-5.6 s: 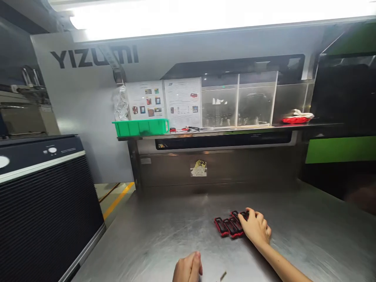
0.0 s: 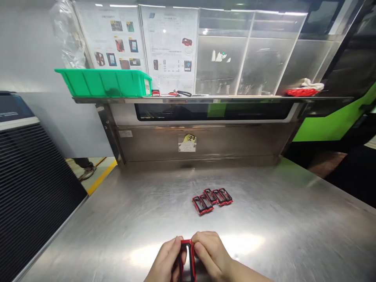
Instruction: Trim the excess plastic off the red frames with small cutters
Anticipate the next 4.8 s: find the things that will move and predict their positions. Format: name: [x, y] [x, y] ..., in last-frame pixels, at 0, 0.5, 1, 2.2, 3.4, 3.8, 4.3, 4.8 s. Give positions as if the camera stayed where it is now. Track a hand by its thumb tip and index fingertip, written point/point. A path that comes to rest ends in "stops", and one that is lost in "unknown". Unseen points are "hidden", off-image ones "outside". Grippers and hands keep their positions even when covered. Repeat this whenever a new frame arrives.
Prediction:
red and black plastic frame: [187, 259] [188, 262] [187, 254] [191, 248] [191, 245] [188, 262] [188, 265] [185, 270]
left hand: [183, 237]/[184, 264] [185, 237]/[185, 265] [188, 248]/[183, 261] [181, 238]/[181, 258] [177, 231]/[183, 238] [183, 242]/[184, 257] [186, 244]/[189, 257] [184, 239]/[177, 263]
right hand: [196, 247]/[194, 259] [193, 248]/[197, 264] [185, 264]/[194, 269] [187, 245]/[182, 249] [191, 233]/[189, 254] [183, 249]/[188, 279] [182, 256]/outside [187, 261]/[190, 270]

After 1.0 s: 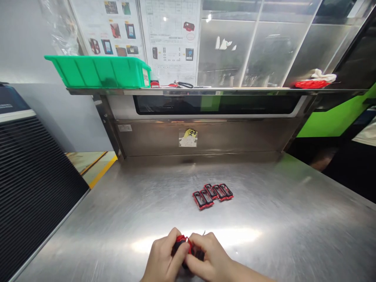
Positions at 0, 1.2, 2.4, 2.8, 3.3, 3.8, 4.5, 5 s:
red and black plastic frame: [187, 248] [191, 242] [190, 239] [187, 257] [188, 259] [184, 263] [186, 268] [186, 269]
left hand: [188, 243]/[182, 255] [180, 233]/[180, 252] [176, 227]/[183, 232] [183, 238]/[183, 251] [186, 239]/[188, 251] [184, 234]/[176, 257] [187, 239]/[178, 261] [188, 239]/[178, 262]
right hand: [185, 258]/[194, 263] [186, 240]/[181, 244] [191, 228]/[188, 248] [182, 244]/[187, 273] [181, 251]/[194, 277] [186, 256]/[189, 264] [190, 269]/[196, 274] [192, 269]/[195, 274]

